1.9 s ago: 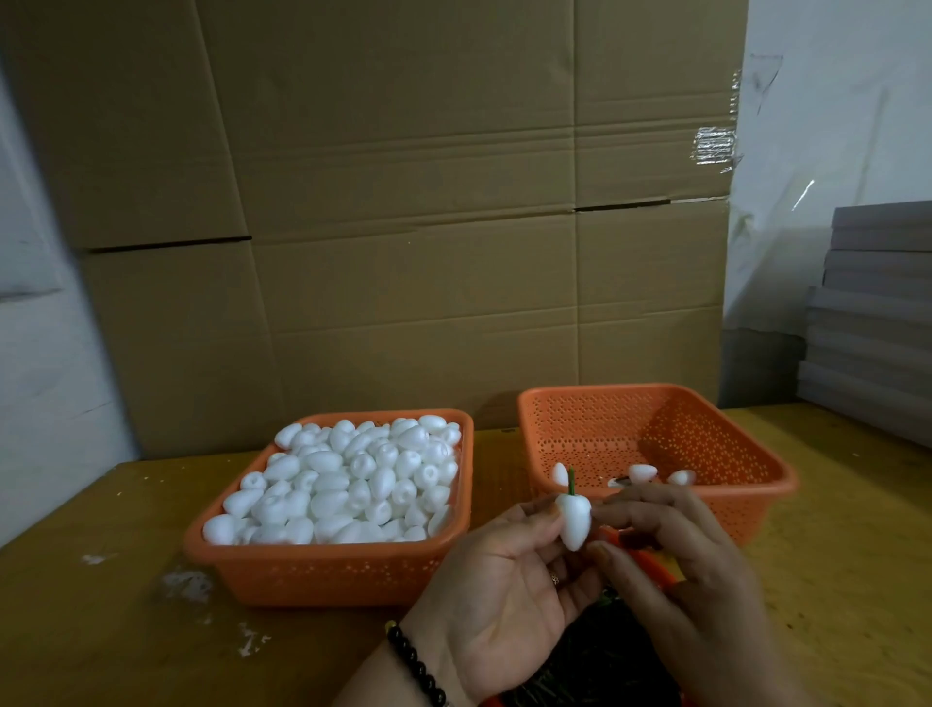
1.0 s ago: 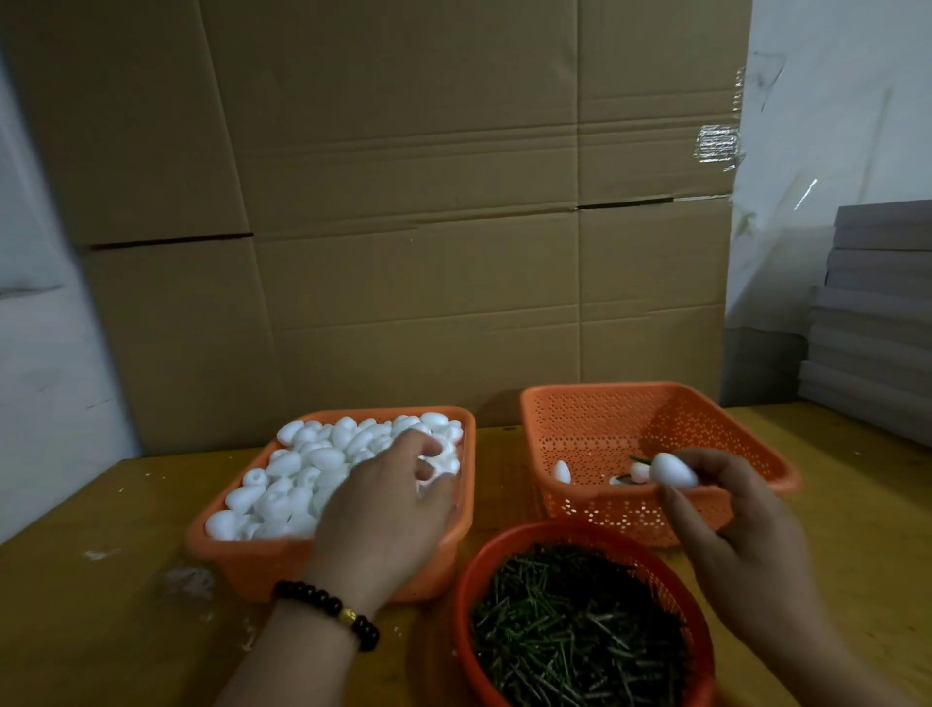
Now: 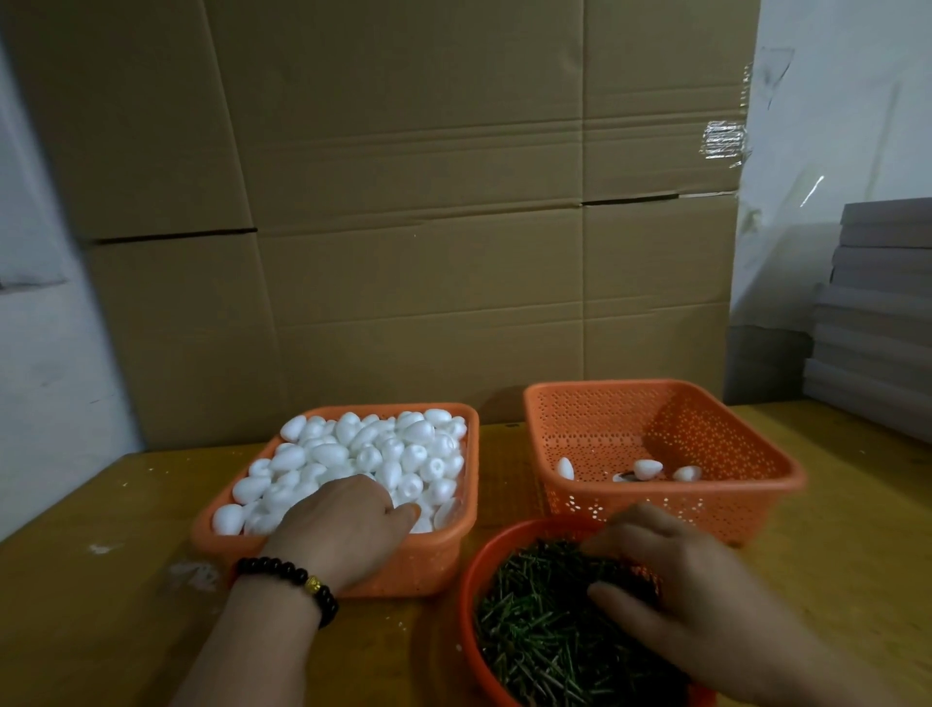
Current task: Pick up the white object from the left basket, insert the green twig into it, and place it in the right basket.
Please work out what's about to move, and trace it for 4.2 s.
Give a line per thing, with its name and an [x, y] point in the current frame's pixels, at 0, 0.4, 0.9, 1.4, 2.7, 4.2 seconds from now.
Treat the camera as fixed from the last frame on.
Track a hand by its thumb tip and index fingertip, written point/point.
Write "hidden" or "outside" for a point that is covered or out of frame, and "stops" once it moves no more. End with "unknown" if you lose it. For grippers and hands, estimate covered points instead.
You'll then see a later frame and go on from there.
white foam bud: hidden [417, 482] [491, 476] [499, 475] [522, 501] [531, 487]
left hand: [409, 495]/[373, 540] [420, 480]/[446, 455] [501, 493]/[501, 443] [509, 479]/[514, 460] [537, 524]/[543, 480] [545, 503]/[540, 470]
right hand: [592, 596]/[569, 546] [585, 643]/[540, 585] [581, 615]/[560, 588] [591, 607]/[566, 588] [590, 574]/[567, 537] [620, 548]/[599, 539]

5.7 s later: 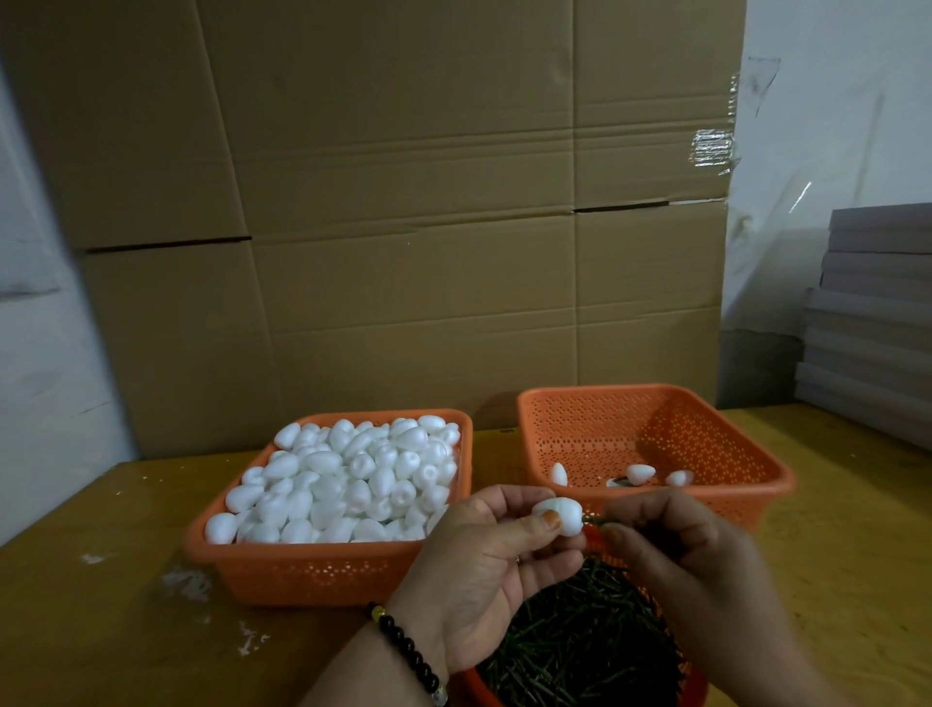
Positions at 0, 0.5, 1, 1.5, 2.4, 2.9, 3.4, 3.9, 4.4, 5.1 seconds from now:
white foam bud: [558, 516] [567, 523] [569, 525] [569, 525] [570, 527] [571, 529] [562, 505] [567, 505] [603, 518] [605, 507]
green twig: [594, 520] [596, 527] [597, 531] [596, 531] [597, 529] [597, 530] [582, 492] [573, 472] [580, 487] [571, 491]
left hand: [571, 530]/[565, 501] [579, 542]/[574, 509] [578, 541]/[573, 510] [578, 541]/[573, 510] [582, 547]/[576, 511] [584, 549]/[575, 516] [560, 509]/[572, 497] [566, 512]/[569, 501] [615, 542]/[600, 536] [625, 552]/[614, 553]
right hand: [601, 541]/[598, 521] [596, 540]/[598, 530] [600, 537]/[597, 540] [597, 537]/[598, 544] [603, 544]/[596, 540] [597, 537]/[599, 546] [593, 568]/[599, 489] [581, 556]/[584, 513] [592, 554]/[612, 509] [609, 527]/[599, 496]

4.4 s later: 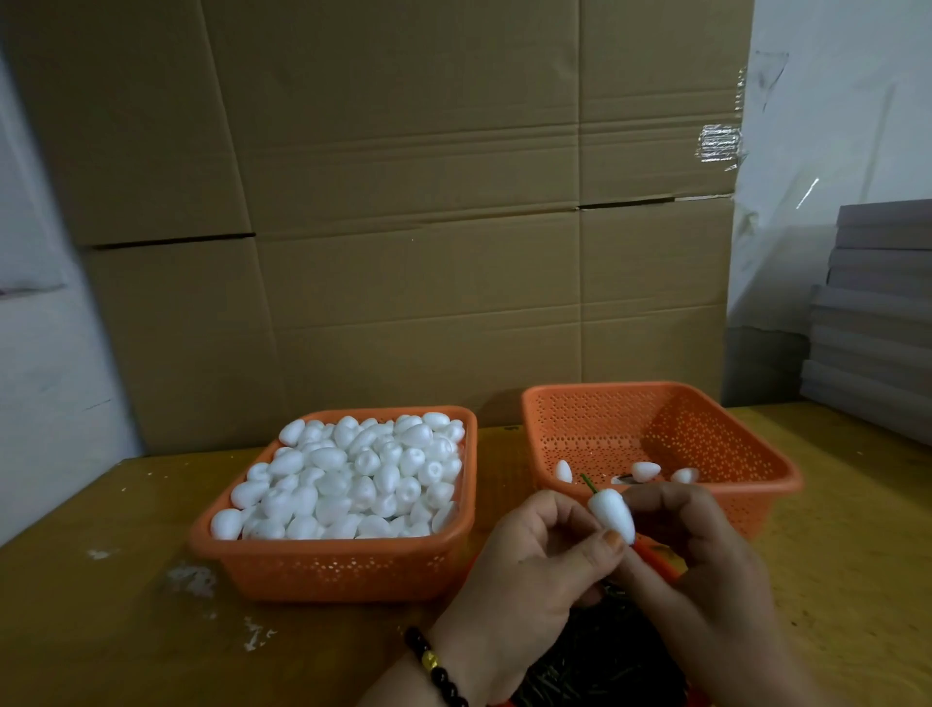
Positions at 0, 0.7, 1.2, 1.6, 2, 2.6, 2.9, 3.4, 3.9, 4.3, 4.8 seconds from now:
white foam bud: [612, 515] [614, 504] [711, 457] hidden hidden hidden hidden hidden hidden hidden hidden
white foam bud: hidden hidden hidden hidden hidden [372, 502] [379, 505] [381, 510] [410, 445] [464, 450] [486, 446]
left hand: [624, 539]/[608, 533] [634, 549]/[623, 550] [432, 455]/[430, 456] [351, 477]/[355, 456] [376, 488]/[379, 454] [375, 487]/[378, 468] [379, 490]/[384, 469] [380, 488]/[382, 486] [421, 464]/[422, 429] [479, 475]/[468, 433] [498, 483]/[498, 428]
right hand: [601, 550]/[621, 506] [618, 523]/[608, 493] [722, 483]/[724, 459] [636, 505]/[632, 473] [559, 685]/[519, 567] [558, 657]/[525, 596] [568, 657]/[526, 590] [558, 652]/[529, 600] [567, 658]/[552, 636] [579, 589]/[570, 580] [587, 570]/[580, 547]

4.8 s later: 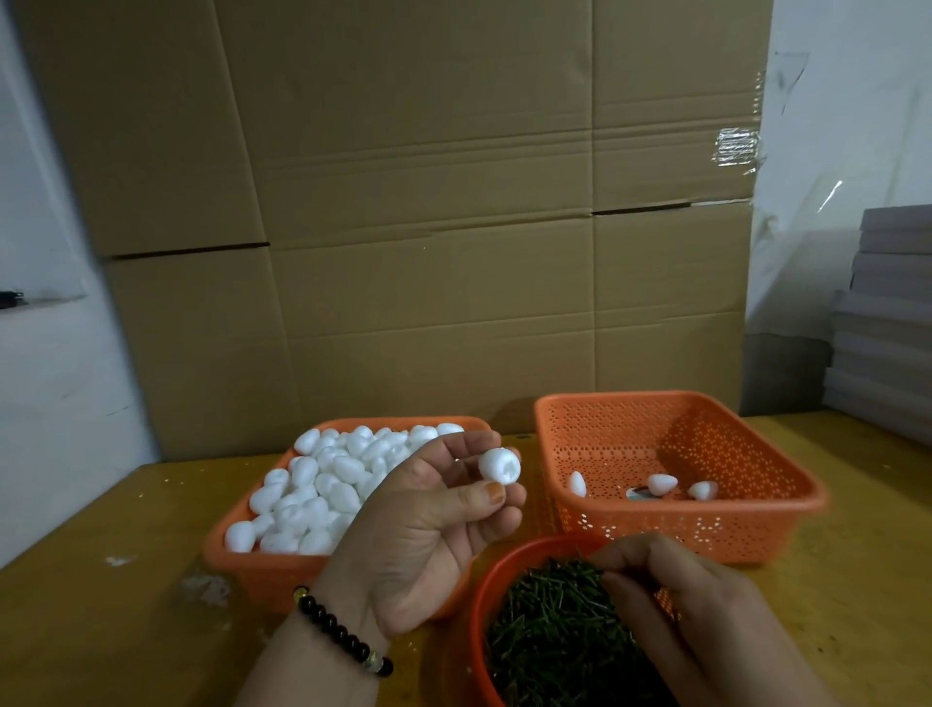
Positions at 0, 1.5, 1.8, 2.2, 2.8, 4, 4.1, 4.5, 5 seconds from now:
white foam bud: [499, 466] [550, 498] [568, 502] [564, 515] [570, 514] [587, 529] [588, 529] [588, 530] [594, 536]
left hand: [512, 505]/[511, 447] [556, 520]/[568, 459] [576, 530]/[592, 473] [580, 543]/[584, 492] [588, 546]/[583, 497] [611, 543]/[619, 519] [613, 546]/[623, 521] [614, 548]/[618, 518] [618, 554]/[629, 524]
right hand: [604, 594]/[596, 571] [654, 553]/[640, 543] [646, 556]/[637, 542] [650, 557]/[640, 549] [650, 554]/[639, 539] [654, 551]/[639, 544] [652, 549]/[639, 544] [646, 552]/[637, 547] [639, 551]/[630, 549]

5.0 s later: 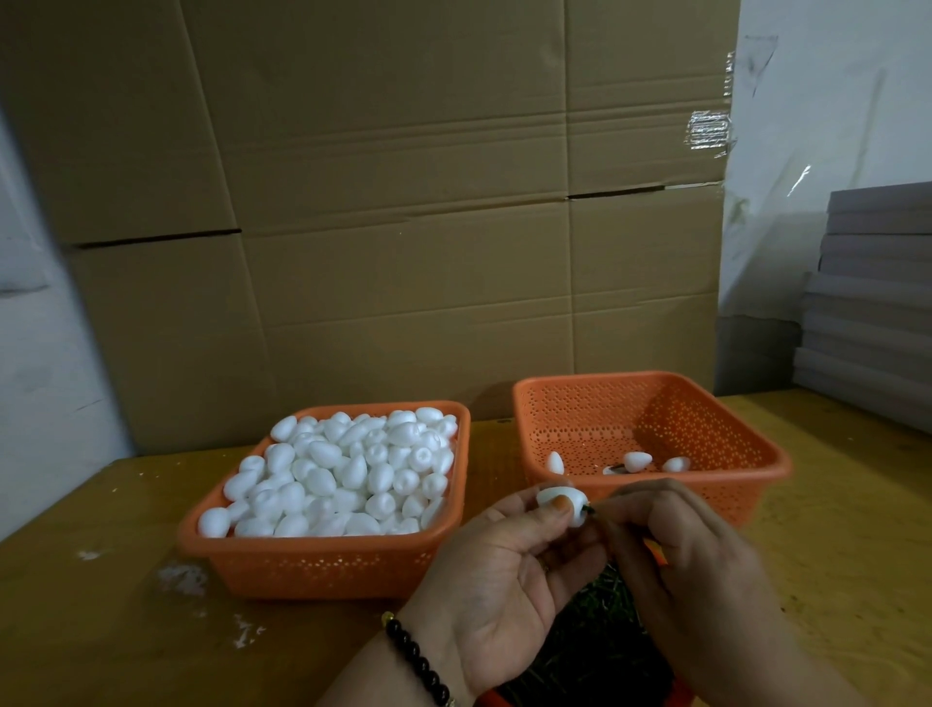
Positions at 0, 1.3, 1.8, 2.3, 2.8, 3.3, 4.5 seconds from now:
white foam bud: [562, 504] [562, 507] [568, 509] [564, 507] [572, 501] [602, 494] hidden
green twig: [590, 509] [587, 510] [591, 514] [589, 513] [588, 503] [616, 492] hidden
left hand: [585, 520]/[597, 492] [585, 521]/[594, 486] [590, 525]/[595, 490] [586, 524]/[591, 489] [570, 499]/[605, 496] [580, 503]/[618, 498] [363, 469]/[371, 450]
right hand: [605, 517]/[597, 516] [591, 529]/[586, 506] [601, 516]/[596, 520] [593, 532]/[595, 511] [578, 546]/[591, 495] [602, 524]/[603, 482] [649, 495]/[641, 454]

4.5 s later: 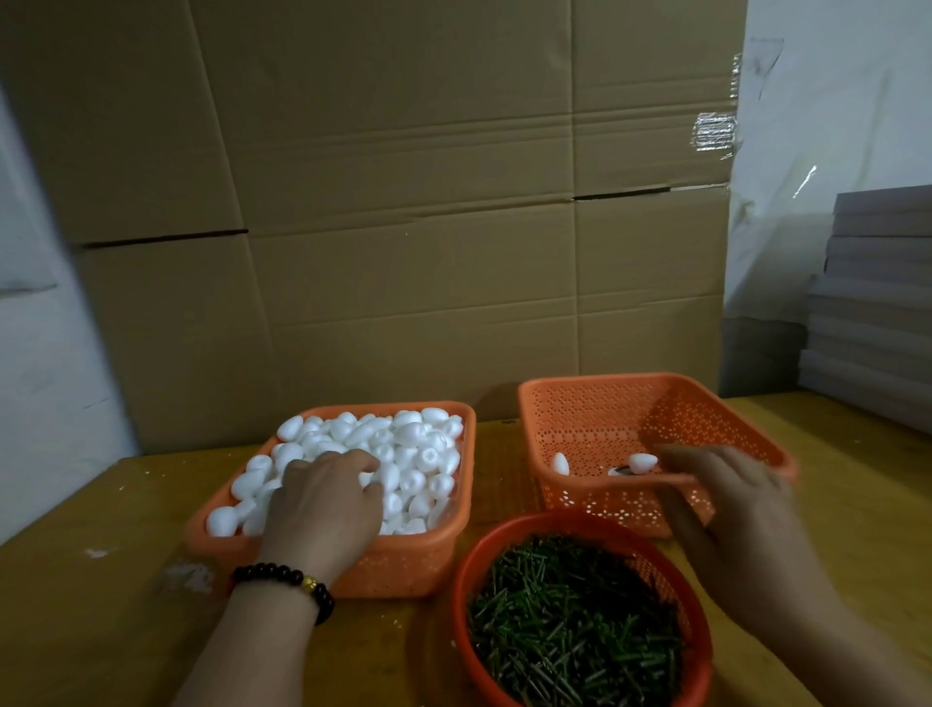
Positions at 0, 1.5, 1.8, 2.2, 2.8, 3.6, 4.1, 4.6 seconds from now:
white foam bud: hidden [432, 443] [470, 442] [454, 437] [503, 468] [531, 504] [544, 519] [554, 528]
left hand: [370, 469]/[378, 450] [439, 442]/[440, 426] [475, 447]/[480, 432] [458, 435]/[488, 428] [524, 495]/[530, 442] [543, 527]/[558, 471] [555, 534]/[557, 488] [564, 544]/[581, 502]
right hand: [657, 497]/[648, 456] [575, 628]/[559, 610] [577, 615]/[573, 601] [576, 612]/[563, 595] [587, 594]/[566, 578] [597, 556]/[591, 542] [605, 539]/[594, 521] [600, 537]/[592, 532]

